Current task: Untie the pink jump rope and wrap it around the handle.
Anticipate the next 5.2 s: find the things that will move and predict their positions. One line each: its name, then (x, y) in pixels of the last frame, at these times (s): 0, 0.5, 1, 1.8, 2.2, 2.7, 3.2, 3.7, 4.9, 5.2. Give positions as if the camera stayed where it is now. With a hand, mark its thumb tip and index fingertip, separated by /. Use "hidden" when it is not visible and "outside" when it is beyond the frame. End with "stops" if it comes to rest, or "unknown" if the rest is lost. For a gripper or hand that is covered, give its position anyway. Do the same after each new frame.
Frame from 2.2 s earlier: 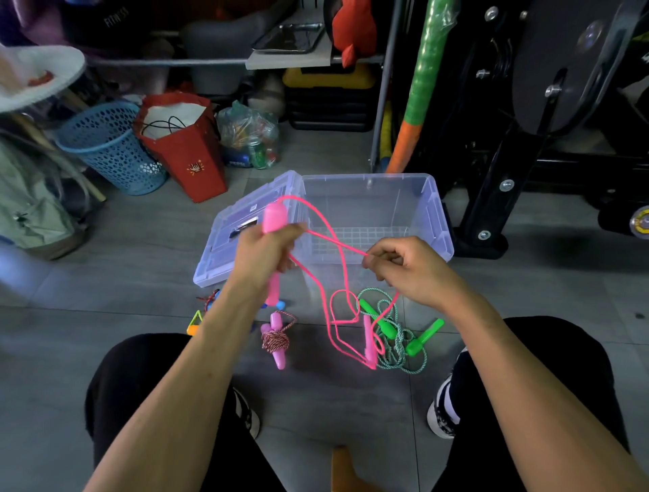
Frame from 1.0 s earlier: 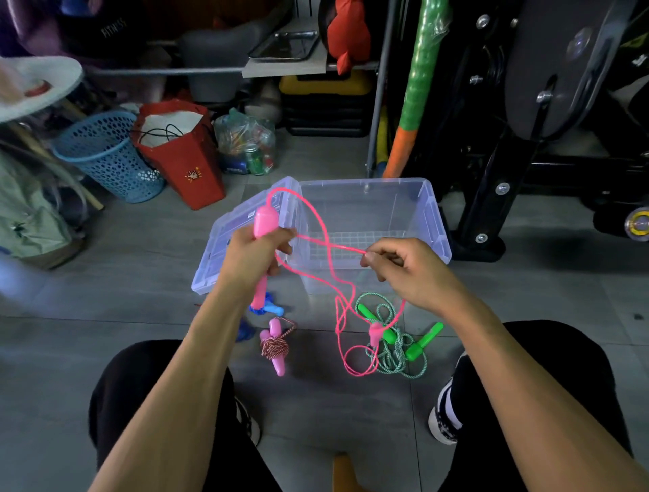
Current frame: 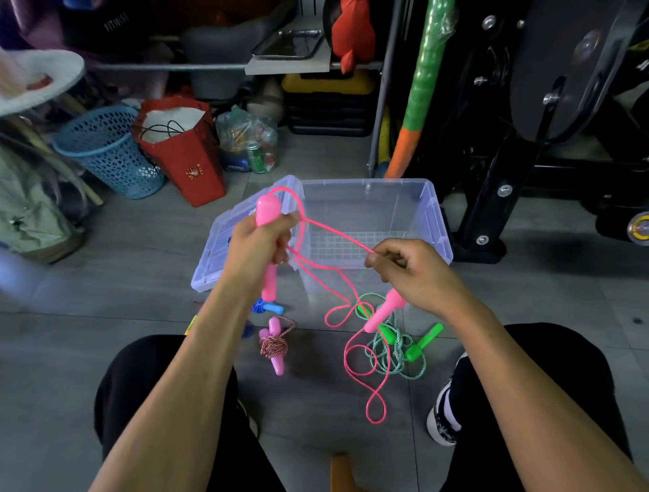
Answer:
pink jump rope with solid pink cord: (324, 270) (319, 287) (328, 293) (360, 275) (363, 286) (357, 281) (351, 293) (319, 236) (319, 269) (319, 288)
left hand: (298, 221)/(291, 231) (323, 233)/(312, 247) (335, 242)/(318, 256) (352, 264)/(339, 272) (367, 305)/(345, 292) (325, 284)/(318, 271) (340, 341)/(323, 333) (331, 256)/(320, 268) (321, 292)/(299, 302) (300, 304)/(293, 296)
right hand: (370, 255)/(370, 268) (364, 261)/(361, 273) (362, 278)/(361, 282) (382, 260)/(379, 261) (370, 234)/(368, 268) (373, 232)/(364, 263) (386, 217)/(399, 260) (358, 246)/(356, 271) (345, 292)/(358, 313) (345, 305)/(358, 312)

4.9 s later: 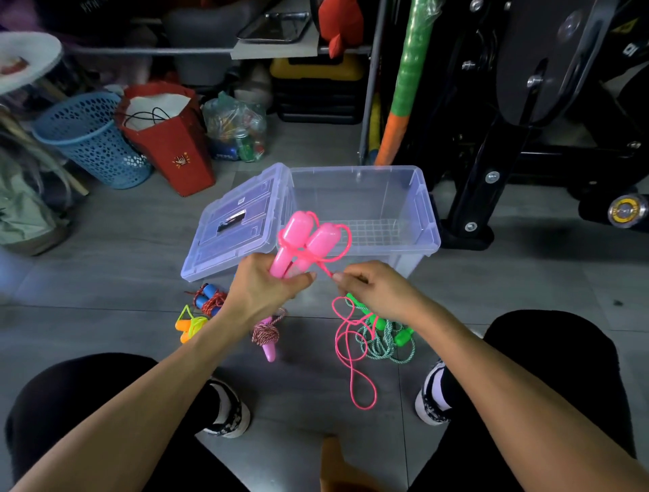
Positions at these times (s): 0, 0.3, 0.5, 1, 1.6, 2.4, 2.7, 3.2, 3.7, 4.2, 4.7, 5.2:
pink jump rope with solid pink cord: (304, 255) (305, 273) (319, 311) (299, 268) (300, 265) (313, 306) (268, 245) (320, 322) (314, 274) (307, 300) (305, 295) (275, 255)
left hand: (307, 277)/(285, 288) (287, 290)/(280, 282) (292, 312)/(296, 301) (288, 295)/(285, 293) (292, 281)/(281, 280) (293, 312)/(291, 302) (277, 270)/(268, 275) (303, 313)/(313, 305) (313, 288)/(297, 285) (287, 300)/(288, 290) (291, 303)/(296, 289) (265, 281)/(257, 276)
right hand: (331, 277)/(343, 297) (330, 289)/(343, 296) (333, 268)/(342, 272) (321, 298)/(342, 309) (333, 257)/(335, 271) (340, 263)/(346, 268) (327, 285)/(333, 305) (332, 291)/(341, 287) (346, 273)/(351, 288) (317, 282)/(326, 288) (348, 261)/(358, 270) (326, 298)/(345, 310)

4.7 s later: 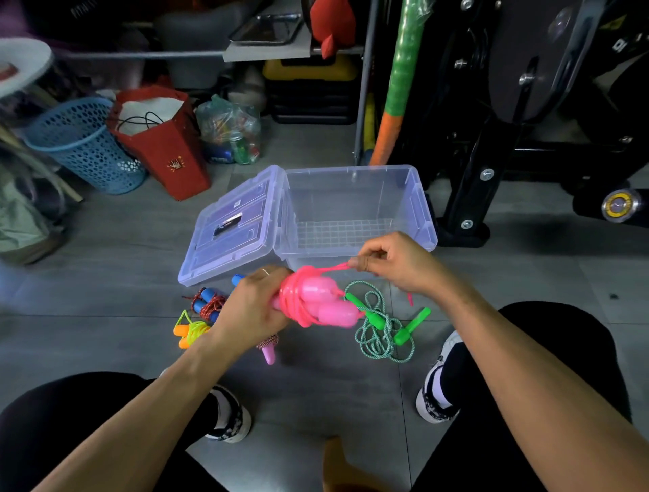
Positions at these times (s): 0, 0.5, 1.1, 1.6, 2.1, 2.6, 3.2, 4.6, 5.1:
pink jump rope with solid pink cord: (303, 297) (273, 257) (316, 271) (342, 269) (318, 239) (340, 233) (347, 236) (326, 246) (330, 250)
left hand: (290, 305)/(294, 292) (263, 284)/(255, 279) (298, 286)/(288, 274) (335, 289)/(318, 279) (311, 265)/(301, 248) (324, 271)/(321, 237) (328, 276)/(336, 245) (306, 240)/(317, 228) (317, 250)/(306, 253)
right hand: (346, 262)/(355, 271) (324, 300)/(344, 311) (338, 267)/(356, 278) (354, 241)/(363, 260) (351, 237)/(362, 224) (369, 224)/(367, 193) (374, 230)/(366, 205) (347, 242)/(336, 232) (341, 243)/(335, 237)

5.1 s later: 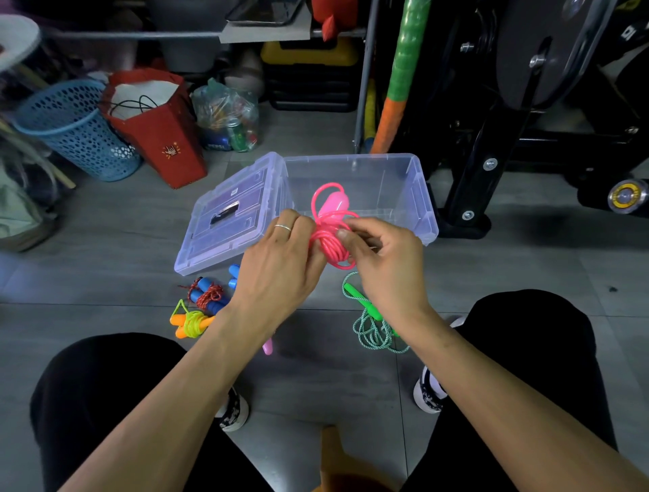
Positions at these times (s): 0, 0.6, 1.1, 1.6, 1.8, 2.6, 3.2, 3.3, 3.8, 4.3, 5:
pink jump rope with solid pink cord: (331, 238) (332, 235) (354, 221) (346, 215) (345, 219) (335, 229) (325, 234) (323, 237) (319, 234) (310, 244) (264, 290)
left hand: (317, 238)/(305, 241) (316, 242)/(316, 238) (345, 226)/(344, 207) (351, 225)/(345, 203) (348, 227)/(343, 204) (333, 230)/(342, 220) (344, 249)/(323, 205) (342, 243)/(321, 219) (332, 267)/(312, 230) (307, 266)/(303, 270) (270, 296)/(271, 306)
right hand: (342, 231)/(335, 225) (332, 244)/(331, 246) (364, 215)/(356, 220) (361, 216)/(353, 223) (357, 234)/(363, 241) (353, 223)/(353, 210) (357, 224)/(356, 224) (357, 227)/(357, 231) (336, 243)/(357, 255) (330, 277)/(349, 283) (297, 292)/(304, 294)

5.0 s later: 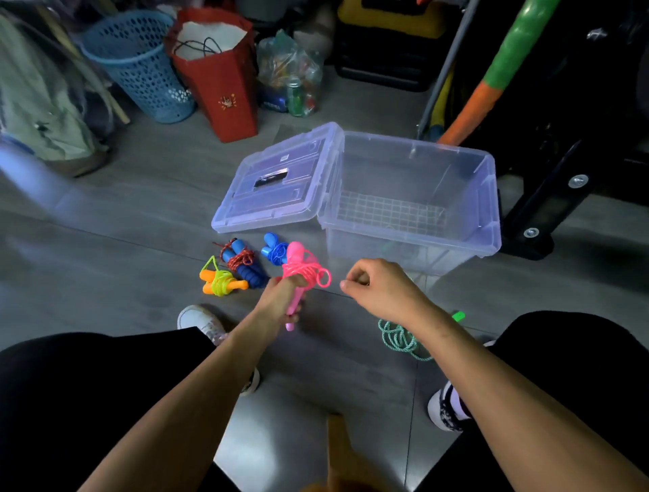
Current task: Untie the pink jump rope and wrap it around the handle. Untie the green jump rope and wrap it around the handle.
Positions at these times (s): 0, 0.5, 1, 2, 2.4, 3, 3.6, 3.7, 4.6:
pink jump rope with solid pink cord: (300, 272) (264, 305) (259, 314) (268, 321) stops
green jump rope: (406, 337) (406, 337) (406, 337) (414, 318) (422, 311) (421, 318) (383, 279) (389, 280) (423, 236)
left hand: (308, 281)/(305, 291) (271, 301)/(272, 312) (265, 314)/(265, 317) (398, 307)/(411, 302) (407, 306)/(410, 289) (387, 270)/(390, 259) (368, 198)/(356, 209) (381, 191)/(371, 200) (364, 194)/(354, 197)
right hand: (340, 285)/(346, 288) (307, 307)/(307, 311) (323, 317)/(321, 317) (464, 334)/(464, 333) (450, 317)/(447, 316) (408, 288)/(413, 294) (394, 244)/(393, 256) (394, 246)/(389, 251) (457, 207)/(440, 217)

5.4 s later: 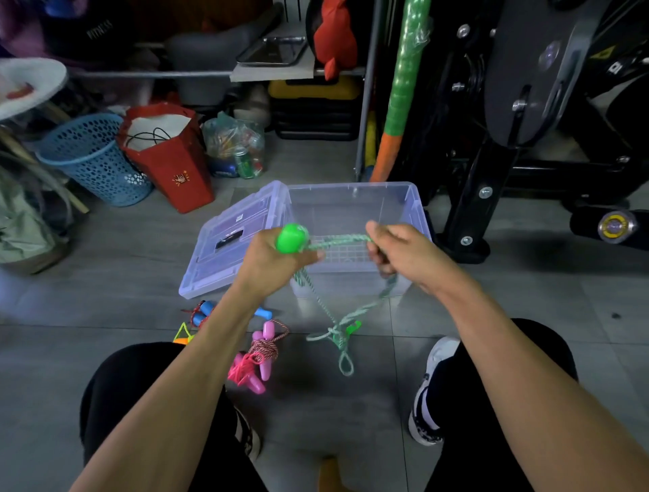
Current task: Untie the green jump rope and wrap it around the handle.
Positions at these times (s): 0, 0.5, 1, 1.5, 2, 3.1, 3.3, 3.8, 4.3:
green jump rope: (335, 279) (352, 268) (329, 269) (335, 299) (337, 290) (358, 294) (360, 304) (351, 298) (345, 291)
left hand: (319, 248)/(301, 253) (328, 267)/(309, 267) (325, 252)/(305, 265) (296, 225)/(290, 241) (274, 245)/(280, 243) (285, 247)/(271, 266) (335, 261)/(327, 277) (295, 259)/(284, 261) (297, 234)/(291, 244)
right hand: (367, 220)/(372, 251) (373, 228)/(374, 236) (363, 262)/(364, 263) (323, 261)/(323, 275) (336, 248)/(334, 264) (363, 248)/(367, 268) (339, 256)/(342, 276) (352, 266)/(350, 280) (350, 272)/(344, 285)

